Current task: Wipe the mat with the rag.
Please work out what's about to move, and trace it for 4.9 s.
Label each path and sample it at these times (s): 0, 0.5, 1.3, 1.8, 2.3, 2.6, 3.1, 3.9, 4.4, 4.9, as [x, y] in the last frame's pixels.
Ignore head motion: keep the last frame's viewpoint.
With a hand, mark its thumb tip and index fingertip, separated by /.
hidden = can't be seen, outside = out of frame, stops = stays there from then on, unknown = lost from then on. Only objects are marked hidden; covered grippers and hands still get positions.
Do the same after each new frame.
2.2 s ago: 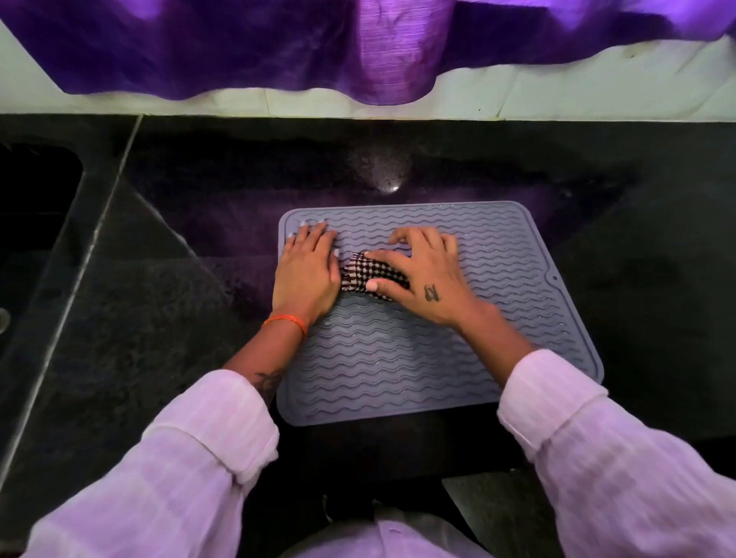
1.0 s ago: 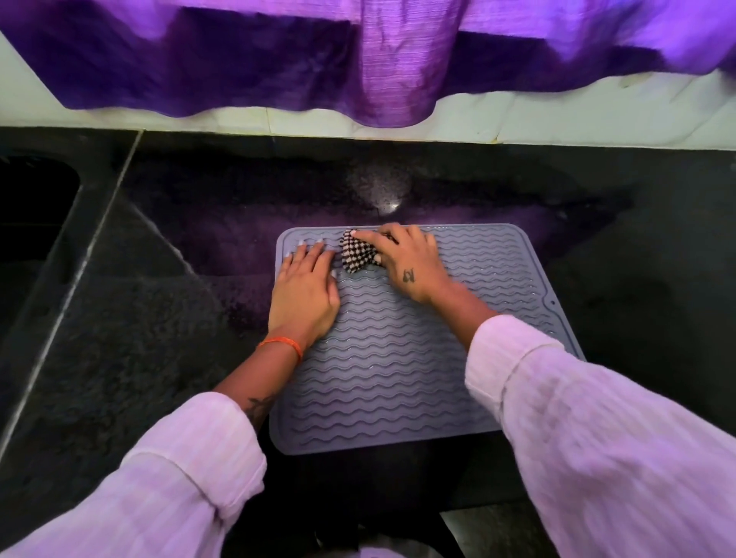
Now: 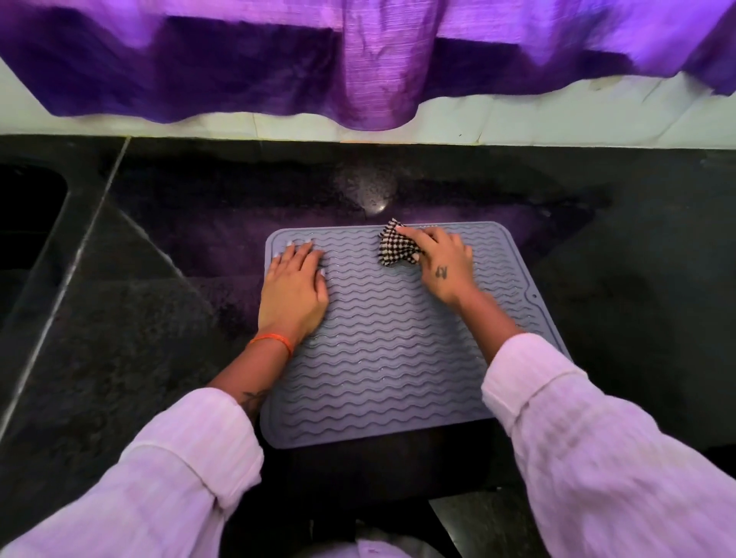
black-and-white checkered rag: [398, 244] [412, 300] [422, 346] [452, 371] [470, 330] [463, 302] [453, 253] [457, 227] [476, 224] [494, 229]
right hand: [421, 250]/[400, 222] [434, 311]/[413, 280] [451, 361]/[424, 325] [480, 387]/[458, 352] [496, 351]/[476, 312] [484, 318]/[467, 284] [478, 268]/[462, 235] [470, 238]/[464, 208] [491, 246]/[484, 208] [502, 243]/[514, 221]

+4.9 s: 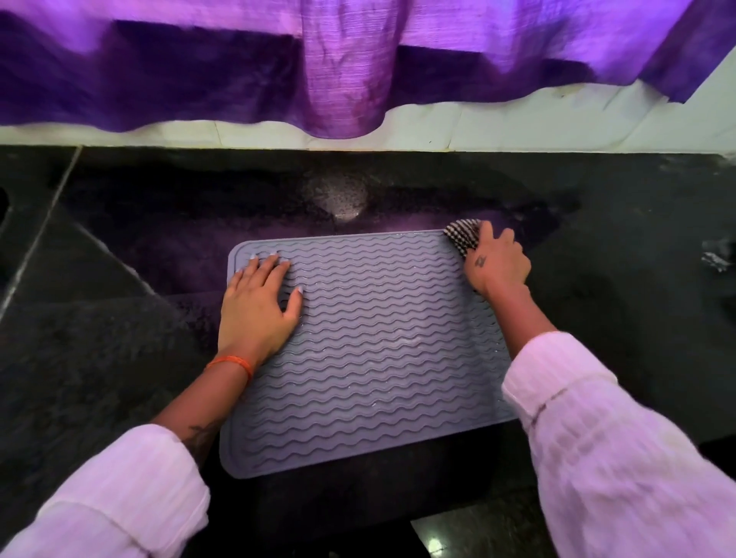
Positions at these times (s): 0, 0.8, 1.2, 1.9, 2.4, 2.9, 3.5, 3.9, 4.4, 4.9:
black-and-white checkered rag: [465, 236] [487, 276] [493, 296] [522, 341] [470, 360] [429, 364] [336, 376] [291, 394] [234, 451] [234, 391]
left hand: [299, 287]/[284, 260] [299, 288]/[284, 260] [301, 287]/[285, 260] [297, 287]/[285, 260] [297, 287]/[285, 260] [297, 287]/[284, 260] [281, 283]/[282, 266] [251, 292]/[269, 274] [230, 308]/[231, 289] [206, 288]/[233, 294]
right hand: [473, 250]/[484, 228] [484, 295]/[487, 264] [490, 314]/[491, 281] [521, 362]/[530, 325] [452, 389]/[466, 344] [414, 383]/[432, 340] [319, 408]/[330, 358] [279, 436]/[274, 385] [263, 469]/[220, 447] [280, 406]/[228, 384]

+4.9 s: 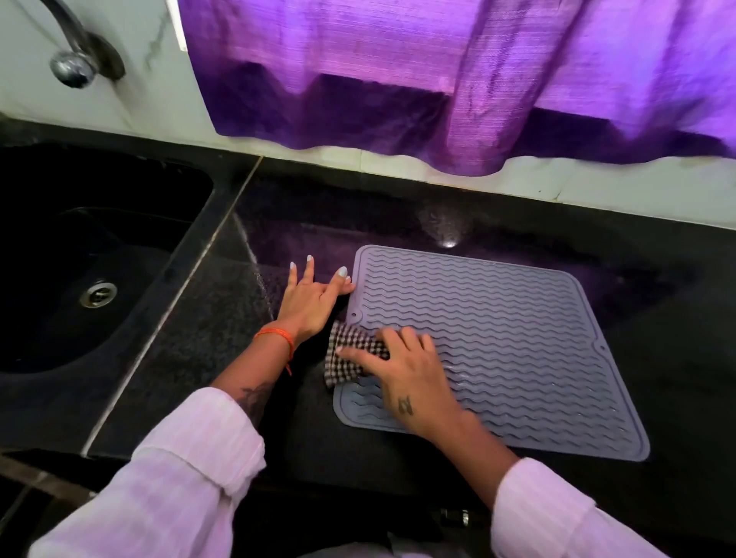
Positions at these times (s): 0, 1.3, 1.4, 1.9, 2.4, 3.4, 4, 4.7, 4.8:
black-and-white checkered rag: [353, 353] [413, 315] [388, 319] [361, 331] [374, 291] [384, 240] [378, 278] [368, 320] [370, 322]
left hand: [346, 269]/[356, 282] [352, 288]/[352, 277] [351, 288]/[353, 277] [349, 287]/[354, 275] [351, 285]/[356, 273] [355, 292]/[340, 248] [354, 290]/[335, 249] stops
right hand: [385, 377]/[350, 346] [402, 320]/[400, 315] [378, 328]/[380, 315] [360, 347]/[369, 317] [379, 304]/[379, 277] [399, 249]/[391, 223] [395, 281]/[380, 252] [399, 335]/[366, 301] [399, 348]/[367, 312]

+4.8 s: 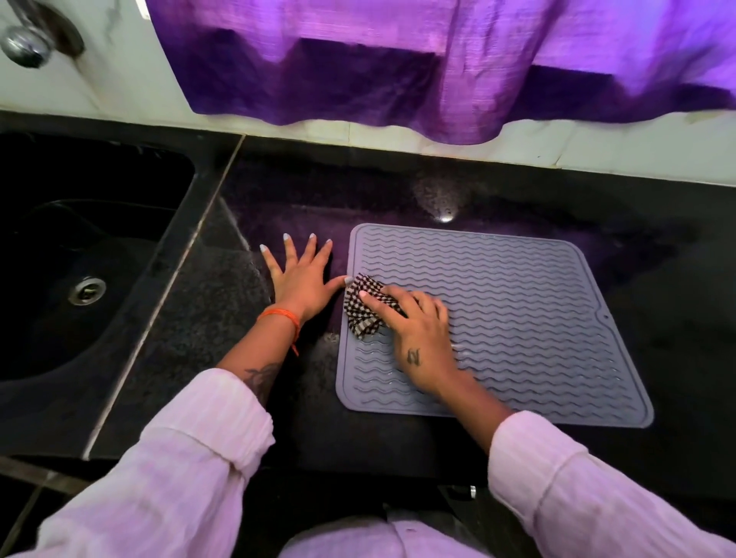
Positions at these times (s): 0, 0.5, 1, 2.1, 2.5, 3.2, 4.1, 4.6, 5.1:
black-and-white checkered rag: [369, 305] [365, 343] [377, 372] [445, 380] [427, 345] [435, 301] [430, 298] [433, 267] [415, 245]
left hand: [349, 272]/[328, 236] [349, 273]/[347, 244] [352, 273]/[354, 249] [393, 267]/[389, 233] [397, 273]/[389, 247] stops
right hand: [400, 330]/[365, 295] [404, 360]/[362, 324] [410, 388]/[369, 355] [483, 391]/[445, 356] [460, 356]/[425, 322] [458, 304]/[435, 269] [434, 318]/[423, 288] [440, 273]/[422, 253] [426, 262]/[405, 238]

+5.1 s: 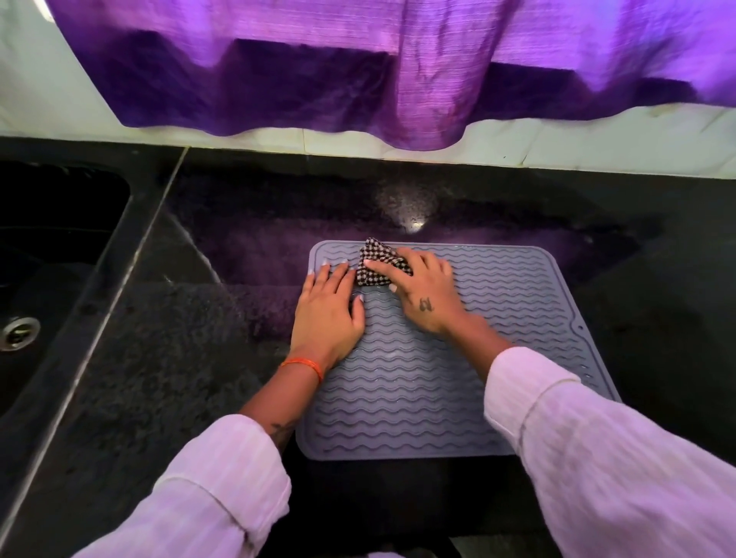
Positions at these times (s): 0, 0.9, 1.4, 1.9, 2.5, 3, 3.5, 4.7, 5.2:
black-and-white checkered rag: [379, 263] [423, 240] [435, 284] [430, 309] [439, 358] [446, 379] [463, 409] [489, 353] [473, 309]
left hand: [360, 294]/[350, 265] [359, 294]/[353, 265] [360, 293]/[353, 263] [359, 290]/[353, 261] [359, 290]/[352, 262] [359, 290]/[352, 262] [374, 292]/[359, 260] stops
right hand: [392, 281]/[368, 257] [447, 252]/[420, 228] [456, 313]/[433, 278] [450, 336]/[428, 306] [466, 380]/[442, 348] [468, 413]/[447, 376] [472, 438]/[462, 407] [526, 369]/[492, 338] [504, 332]/[474, 301]

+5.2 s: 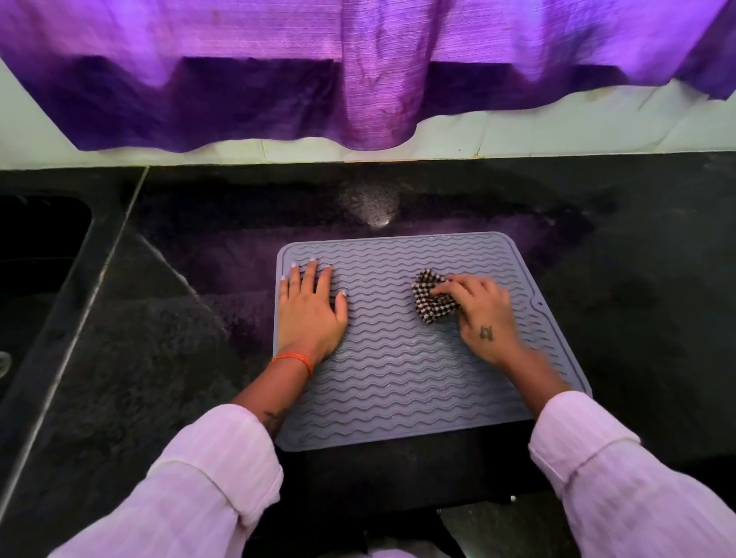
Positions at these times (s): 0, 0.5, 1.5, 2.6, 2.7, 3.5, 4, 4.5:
black-and-white checkered rag: [436, 296] [430, 275] [445, 240] [493, 249] [491, 261] [483, 311] [489, 325] [500, 357]
right hand: [466, 314]/[436, 288] [456, 293]/[431, 269] [461, 257]/[451, 237] [503, 269]/[499, 249] [510, 279]/[495, 258] [512, 329]/[474, 291] [526, 344]/[482, 297] [532, 387]/[493, 337]

